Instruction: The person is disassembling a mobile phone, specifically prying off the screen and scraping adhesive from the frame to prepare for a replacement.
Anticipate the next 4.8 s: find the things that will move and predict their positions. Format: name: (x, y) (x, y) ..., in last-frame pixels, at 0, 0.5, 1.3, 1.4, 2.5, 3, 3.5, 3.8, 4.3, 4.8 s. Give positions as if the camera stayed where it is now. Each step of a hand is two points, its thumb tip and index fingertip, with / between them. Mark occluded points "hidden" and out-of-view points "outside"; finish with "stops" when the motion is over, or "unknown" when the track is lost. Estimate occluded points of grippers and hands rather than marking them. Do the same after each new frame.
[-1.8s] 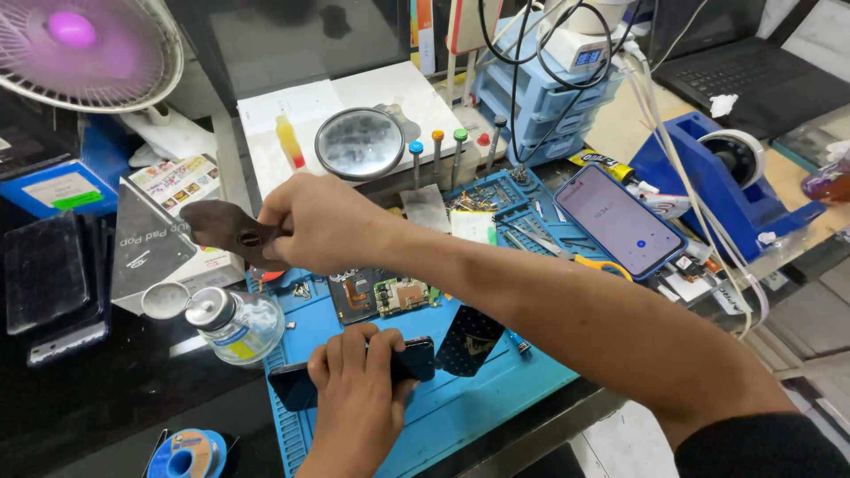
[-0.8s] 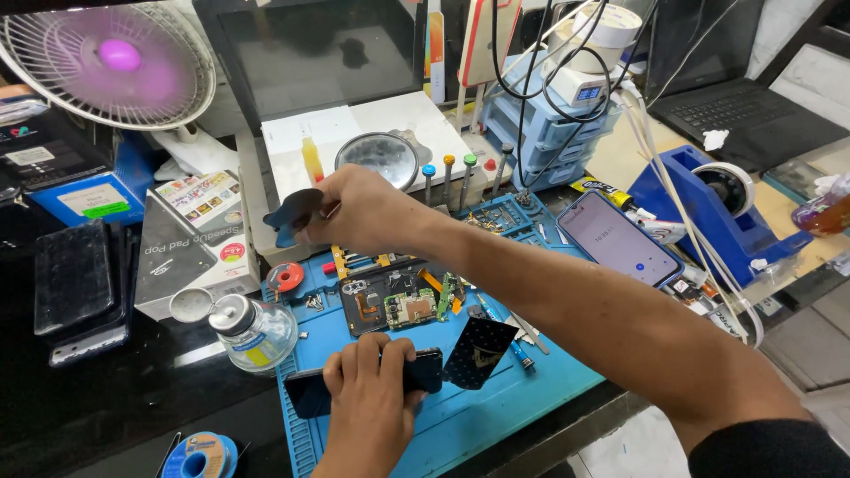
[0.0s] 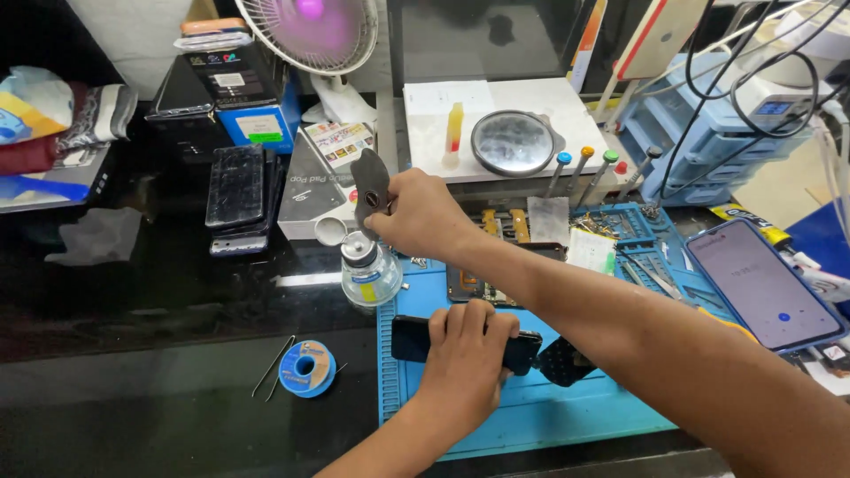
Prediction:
black phone with cracked screen: (465, 345) (465, 346) (464, 347) (465, 347) (454, 337) (453, 338) (452, 338) (450, 339) (442, 345) (444, 346)
flat metal pry tool: (373, 194) (362, 202) (368, 203) (368, 204) (568, 341) (567, 351) (565, 355) (605, 293) (375, 207) (358, 208)
black patterned plastic card: (564, 362) (559, 369) (556, 371) (555, 370) (564, 301) (558, 302) (555, 303) (545, 309) (544, 291) (542, 294)
left hand: (498, 372)/(508, 336) (497, 372)/(508, 333) (496, 372)/(507, 333) (494, 371)/(504, 334) (495, 369)/(495, 310) (493, 370)/(492, 308) (493, 368)/(489, 308) (496, 370)/(486, 308) (491, 364)/(472, 309) (498, 355)/(475, 297)
right hand: (369, 220)/(384, 227) (372, 229)/(391, 228) (375, 231)/(393, 230) (378, 233)/(398, 228) (545, 354)/(548, 359) (543, 356)/(545, 359) (541, 363)/(545, 373) (575, 299)/(572, 310) (381, 231)/(384, 238) (372, 226)/(370, 227)

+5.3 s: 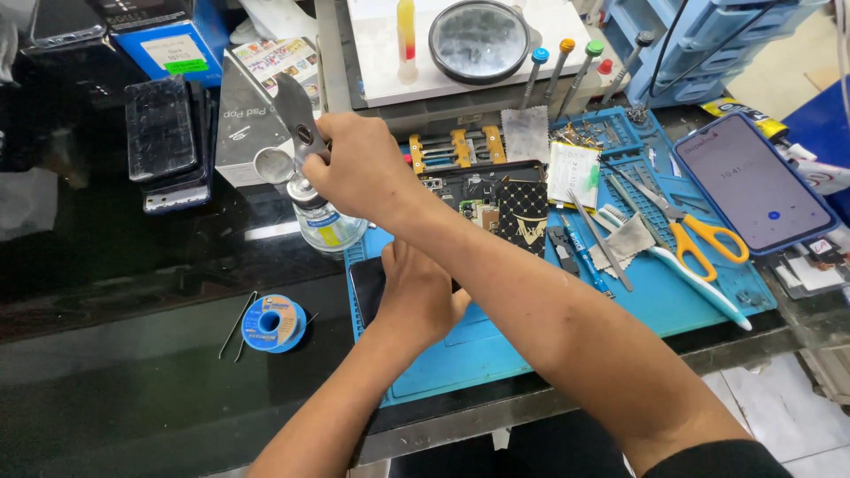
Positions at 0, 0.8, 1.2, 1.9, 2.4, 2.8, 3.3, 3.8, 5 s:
black phone with cracked screen: (422, 283) (425, 281) (424, 279) (424, 279) (432, 268) (446, 274) stops
flat metal pry tool: (301, 126) (540, 233) (537, 254) (537, 263) (629, 236) (615, 237) stops
black patterned plastic card: (523, 216) (518, 208) (520, 216) (520, 218) (542, 215) (575, 264) (578, 277) (575, 278) (578, 287)
left hand: (470, 289)/(451, 237) (477, 299)/(457, 240) (476, 300)/(456, 240) (477, 300)/(455, 240) (495, 293)/(462, 231) (497, 301)/(491, 255) (488, 301)/(492, 256) stops
right hand: (325, 154)/(318, 156) (524, 255)/(534, 261) (518, 269)/(529, 276) (513, 276)/(527, 291) (616, 255)/(631, 228) (573, 322)/(562, 274) (526, 288)/(545, 301) (530, 284)/(542, 294) (535, 296)/(551, 319)

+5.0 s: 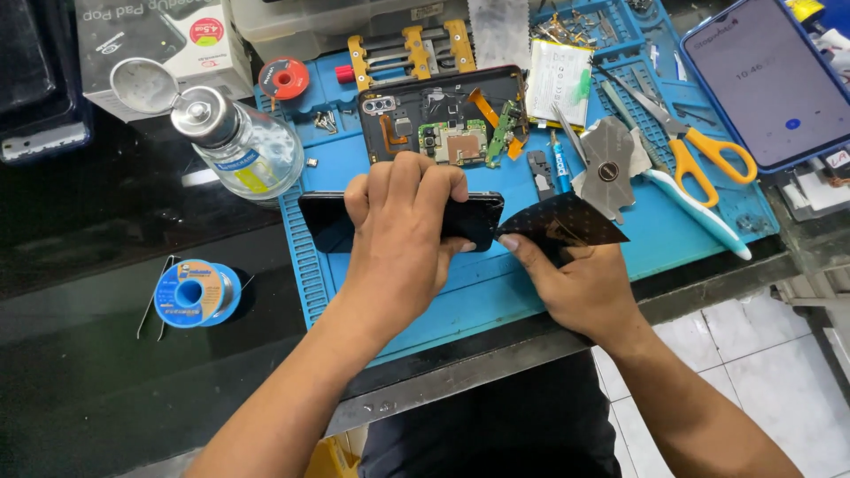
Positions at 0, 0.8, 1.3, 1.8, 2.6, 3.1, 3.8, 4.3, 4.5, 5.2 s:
right hand: (511, 238)/(529, 264) (504, 240)/(509, 240) (502, 242)/(509, 230) (500, 245)/(512, 224) (502, 248)/(505, 241) (503, 248)/(507, 236) (504, 248)/(507, 224) (498, 247)/(506, 238) (500, 248)/(502, 243) (496, 248)/(505, 245)

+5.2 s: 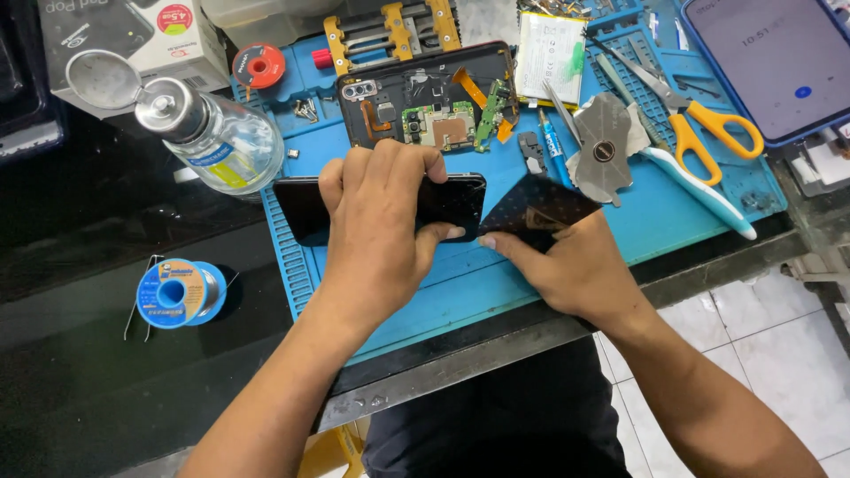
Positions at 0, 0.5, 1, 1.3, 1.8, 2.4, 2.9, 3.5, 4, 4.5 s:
black patterned plastic card: (541, 212) (554, 198) (560, 191) (513, 184) (514, 199) (501, 209) (497, 212) (492, 221) (492, 226) (513, 224)
left hand: (455, 230)/(435, 181) (449, 233)/(437, 191) (449, 235)/(437, 194) (447, 237)/(437, 193) (456, 232)/(438, 188) (456, 235)/(438, 187) (455, 235)/(436, 189) (451, 236)/(435, 191) (454, 233)/(435, 190) (451, 280)/(436, 163)
right hand: (484, 236)/(493, 232) (494, 231)/(502, 215) (537, 225)/(539, 203) (514, 219)/(533, 226) (523, 234)/(556, 242) (495, 227)/(514, 229) (497, 231)/(525, 235) (486, 239)/(523, 246) (480, 246)/(526, 249) (489, 232)/(525, 251)

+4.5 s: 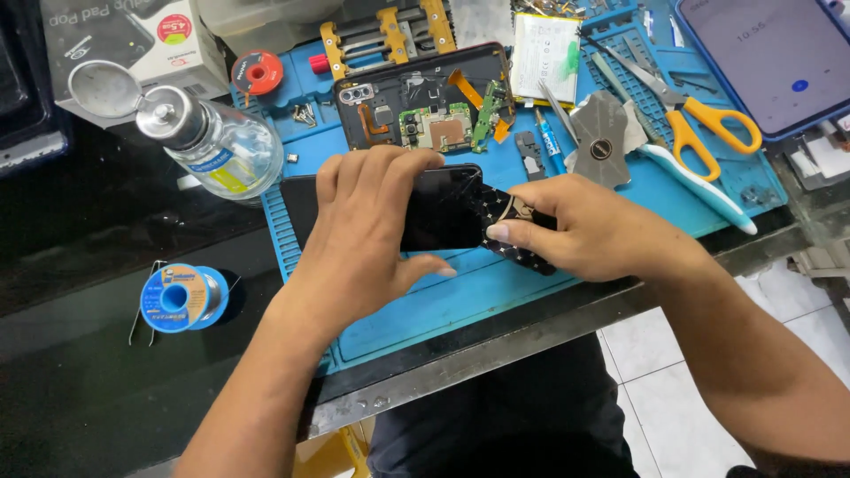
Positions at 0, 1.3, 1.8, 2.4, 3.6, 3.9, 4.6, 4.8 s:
black phone with cracked screen: (384, 212) (381, 208) (379, 202) (383, 184) (394, 186) stops
black patterned plastic card: (515, 223) (512, 201) (509, 180) (496, 136) (489, 102) (492, 109) (490, 130) (484, 143)
left hand: (454, 280)/(437, 164) (455, 237)/(421, 149) (458, 225)/(401, 137) (461, 194)/(354, 109) (367, 165)/(336, 116) stops
right hand: (491, 232)/(528, 250) (485, 214)/(521, 239) (484, 190)/(543, 219) (477, 145)/(496, 173) (475, 118)/(485, 107) (474, 132)/(474, 104) (469, 163)/(484, 148) (460, 176)/(498, 165)

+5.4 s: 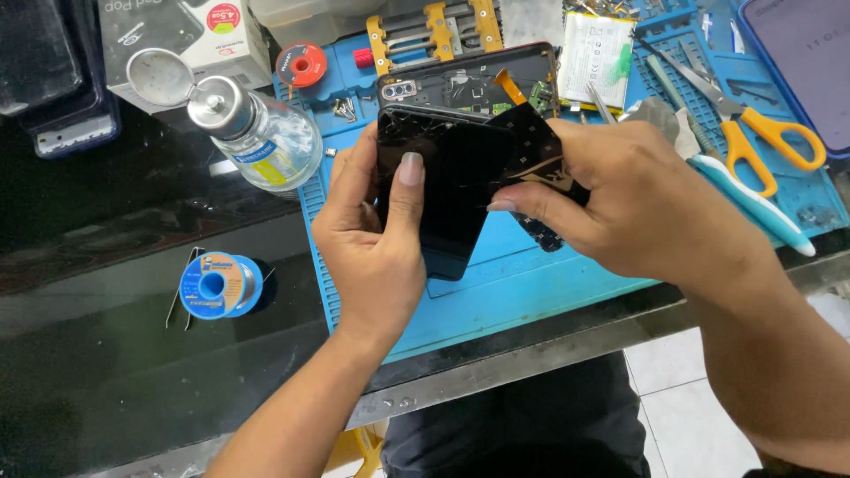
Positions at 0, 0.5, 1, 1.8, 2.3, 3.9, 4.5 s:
black phone with cracked screen: (440, 191) (438, 191) (440, 192) (438, 192) (441, 190) (465, 198) (468, 218)
flat metal pry tool: (652, 118) (652, 118) (652, 118) (652, 118) (652, 118) outside (160, 11)
black patterned plastic card: (538, 166) (530, 177) (530, 184) (520, 204) (540, 200) (526, 150) (548, 126)
left hand: (412, 167)/(383, 116) (411, 165)/(385, 116) (411, 166)/(384, 119) (411, 166)/(383, 118) (405, 160)/(390, 120) (411, 157)/(415, 151) (425, 175)/(417, 153)
right hand: (500, 203)/(533, 189) (495, 213)/(537, 199) (494, 217)/(536, 202) (486, 234)/(523, 221) (511, 221)/(528, 204) (334, 4)/(282, 13) (235, 71)/(240, 48)

